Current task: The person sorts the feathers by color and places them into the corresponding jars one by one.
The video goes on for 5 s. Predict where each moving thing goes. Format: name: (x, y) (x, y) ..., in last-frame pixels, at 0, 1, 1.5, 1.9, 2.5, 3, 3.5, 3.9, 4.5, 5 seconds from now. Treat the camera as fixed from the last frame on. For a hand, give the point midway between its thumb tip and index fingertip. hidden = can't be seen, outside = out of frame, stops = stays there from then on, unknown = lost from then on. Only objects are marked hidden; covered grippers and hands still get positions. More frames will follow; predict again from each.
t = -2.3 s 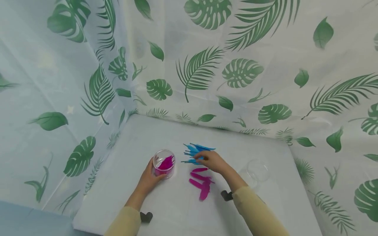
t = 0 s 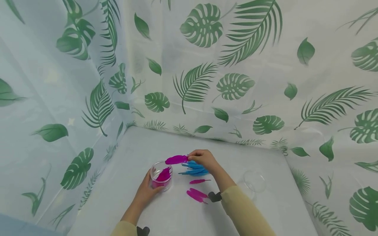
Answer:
broad magenta feather: (177, 159) (162, 177) (162, 177) hidden hidden hidden hidden hidden hidden hidden
magenta feather: (198, 193) (198, 193) (198, 193) (198, 193) (195, 200) (199, 193) (198, 192) (196, 189) (177, 161) (165, 172)
right hand: (194, 157) (171, 173) (174, 169) (210, 180) (214, 200) (216, 195) (217, 194) (215, 190) (198, 159) (180, 162)

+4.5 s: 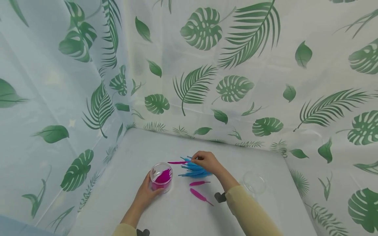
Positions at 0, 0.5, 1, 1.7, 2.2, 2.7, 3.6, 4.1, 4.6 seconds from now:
magenta feather: (177, 163) (165, 174) (163, 177) hidden hidden hidden hidden hidden hidden
magenta feather: (199, 195) (199, 195) (199, 195) (199, 195) (199, 195) (199, 196) (200, 195) (197, 177) (169, 167)
right hand: (198, 161) (179, 164) (173, 170) (200, 169) (211, 199) (213, 199) (215, 197) (213, 176) (185, 162)

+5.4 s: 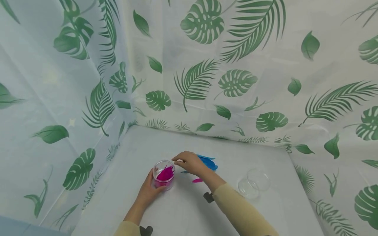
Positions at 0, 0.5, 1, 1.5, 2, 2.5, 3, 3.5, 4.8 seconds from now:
small magenta feather: (198, 180) (198, 180) (201, 180) (201, 179) (202, 180) (201, 181) (205, 177) (196, 163) (166, 175)
right hand: (181, 162) (217, 175) (216, 179) (216, 179) (217, 178) (214, 181) (218, 177) (210, 162) (173, 171)

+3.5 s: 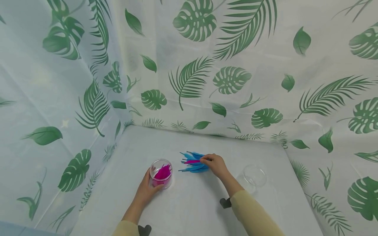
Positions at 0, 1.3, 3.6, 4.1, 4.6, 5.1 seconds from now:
small magenta feather: (193, 161) (162, 173) hidden hidden hidden hidden
clear plastic jar: (252, 179) (252, 179) (248, 186) stops
right hand: (206, 160) (170, 169) (257, 187) stops

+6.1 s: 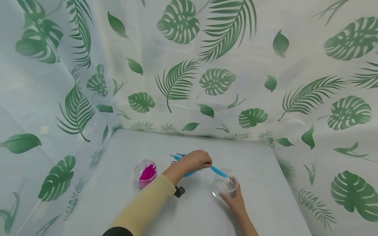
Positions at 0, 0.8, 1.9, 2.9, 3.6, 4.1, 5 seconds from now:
blue feather: (219, 172) (224, 185) stops
blue feather: hidden (186, 174) (188, 173) (193, 172) (210, 158) (219, 177) (222, 184)
left hand: (216, 167) (228, 181) (187, 172) (189, 175) (203, 156) (217, 169) (214, 160)

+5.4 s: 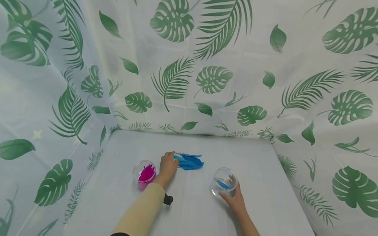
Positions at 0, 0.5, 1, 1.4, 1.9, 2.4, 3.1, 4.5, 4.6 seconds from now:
blue feather: hidden (185, 163) (186, 162) (187, 160) (210, 152) (222, 172) (222, 183) hidden hidden
left hand: (182, 156) (181, 164) (183, 166) (185, 164) (206, 153) (219, 168) (225, 175) (183, 168) (183, 168)

